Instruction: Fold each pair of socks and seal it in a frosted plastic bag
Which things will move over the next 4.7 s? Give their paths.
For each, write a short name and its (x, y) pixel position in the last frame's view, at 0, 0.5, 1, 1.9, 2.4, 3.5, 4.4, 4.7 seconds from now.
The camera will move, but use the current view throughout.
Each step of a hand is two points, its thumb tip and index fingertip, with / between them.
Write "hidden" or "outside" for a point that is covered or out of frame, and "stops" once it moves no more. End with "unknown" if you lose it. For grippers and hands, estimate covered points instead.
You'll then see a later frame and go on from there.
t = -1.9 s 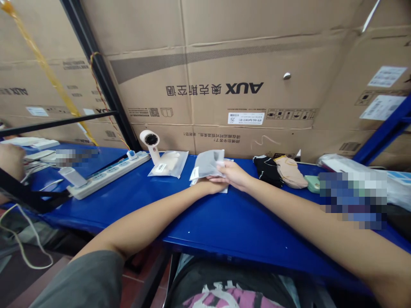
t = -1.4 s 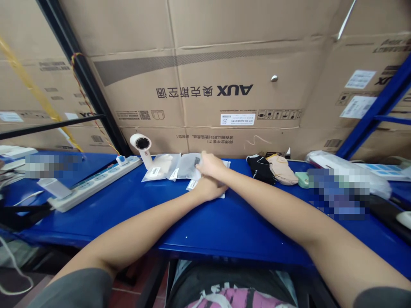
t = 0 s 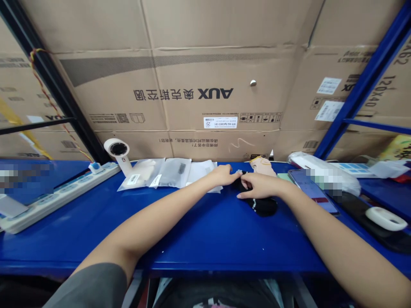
pair of black socks: (258, 200) (261, 192) (263, 199) (255, 199) (255, 200) (254, 202) (254, 188) (249, 187)
left hand: (241, 172)/(232, 173) (237, 171)/(233, 175) (235, 174)/(238, 174) (229, 180)/(240, 173) (229, 183)/(240, 174) (230, 184)/(240, 175) (235, 164)/(238, 168) (238, 161)/(239, 166)
right hand: (238, 196)/(249, 189) (251, 213)/(268, 204) (244, 194)/(260, 189) (238, 177)/(239, 181) (236, 182)/(239, 182) (237, 188)/(238, 184) (245, 162)/(246, 161) (239, 167)/(236, 167)

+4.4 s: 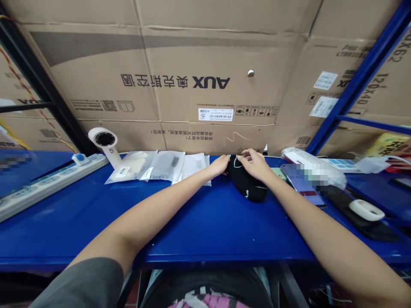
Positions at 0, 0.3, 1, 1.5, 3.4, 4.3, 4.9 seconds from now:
pair of black socks: (247, 181) (241, 180) (236, 187) (236, 180) (241, 180) (241, 195) (231, 192)
frosted plastic bag with white label: (192, 168) (192, 168) (192, 168) (198, 171) (211, 177) (208, 176) (211, 160)
left hand: (229, 158)/(232, 162) (232, 155)/(233, 160) (228, 148)/(225, 159) (208, 170)/(205, 173) (219, 174)/(217, 181) (222, 169)/(217, 177) (225, 172)/(220, 177)
right hand: (239, 156)/(240, 155) (232, 161)/(230, 161) (228, 167)/(228, 167) (233, 163)/(234, 160) (243, 151)/(241, 157) (223, 172)/(226, 174) (226, 164)/(226, 164)

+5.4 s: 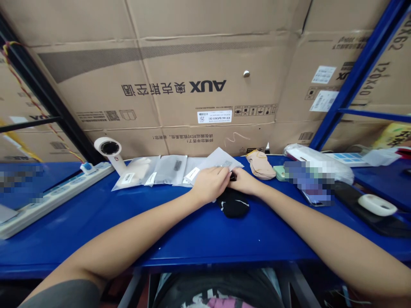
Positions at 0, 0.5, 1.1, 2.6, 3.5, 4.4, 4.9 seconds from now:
pair of black socks: (234, 198) (230, 181) (229, 189) (236, 176) (236, 168) (231, 172) (232, 165)
frosted plastic bag with white label: (217, 167) (227, 153) (220, 162) (226, 157) (225, 163) (221, 164) (219, 158)
left hand: (229, 174)/(225, 179) (217, 158)/(208, 152) (221, 164)/(222, 161) (230, 181)/(228, 167) (221, 169)/(228, 172) (223, 163)/(228, 166) (219, 163)/(212, 155)
right hand: (223, 183)/(221, 176) (230, 160)/(231, 152) (223, 176)/(221, 168) (230, 166)/(232, 157) (232, 166)/(238, 160) (229, 172)/(227, 167) (227, 165)/(229, 159)

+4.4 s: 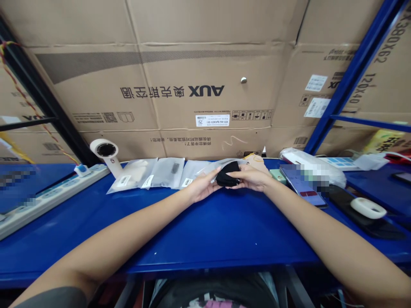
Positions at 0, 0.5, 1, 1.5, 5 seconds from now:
frosted plastic bag with white label: (218, 167) (217, 161) (218, 164) (221, 166) (238, 159)
left hand: (221, 166)/(226, 169) (216, 166)/(210, 158) (212, 170)/(216, 169) (222, 176)/(223, 178) (223, 167)/(220, 176)

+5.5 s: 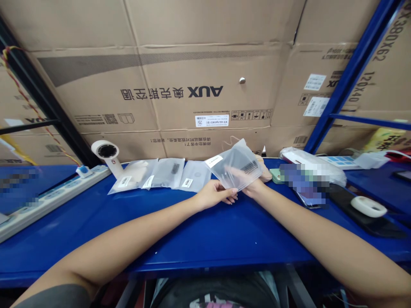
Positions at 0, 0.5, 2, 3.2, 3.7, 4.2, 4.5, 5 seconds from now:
pair of black socks: (231, 169) hidden (231, 187) (233, 190) (232, 190) (229, 187) (227, 184) (227, 182)
frosted plastic bag with white label: (234, 167) (230, 188) (231, 185) (233, 188) (232, 188) (228, 186) (228, 183) (228, 181)
left hand: (240, 190)/(237, 194) (219, 167)/(227, 174) (230, 182)/(227, 172) (230, 178)/(231, 176) (229, 179)/(232, 176) (219, 167)/(227, 173) (213, 165)/(225, 173) (221, 167)/(228, 173)

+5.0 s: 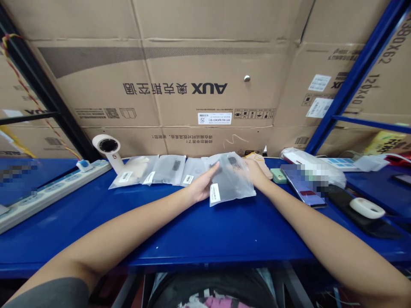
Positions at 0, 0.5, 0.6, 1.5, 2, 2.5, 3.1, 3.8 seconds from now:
pair of black socks: (228, 180) (219, 172) (219, 174) (217, 181) (217, 181) (218, 180) (217, 186) (215, 186)
frosted plastic bag with white label: (229, 179) (220, 170) (220, 173) (220, 180) (220, 181) (220, 179) (219, 184) (217, 185)
left hand: (223, 165)/(230, 170) (220, 167)/(223, 168) (218, 163)/(223, 166) (199, 156)/(221, 166) (201, 157)/(221, 167) (200, 156)/(220, 167) (215, 167)/(223, 173) (213, 166)/(221, 174)
right hand: (229, 168)/(235, 173) (232, 168)/(224, 165) (230, 172)/(221, 168) (212, 192)/(203, 176) (217, 189)/(207, 172) (216, 189)/(207, 172) (219, 191)/(208, 184) (216, 202)/(198, 195)

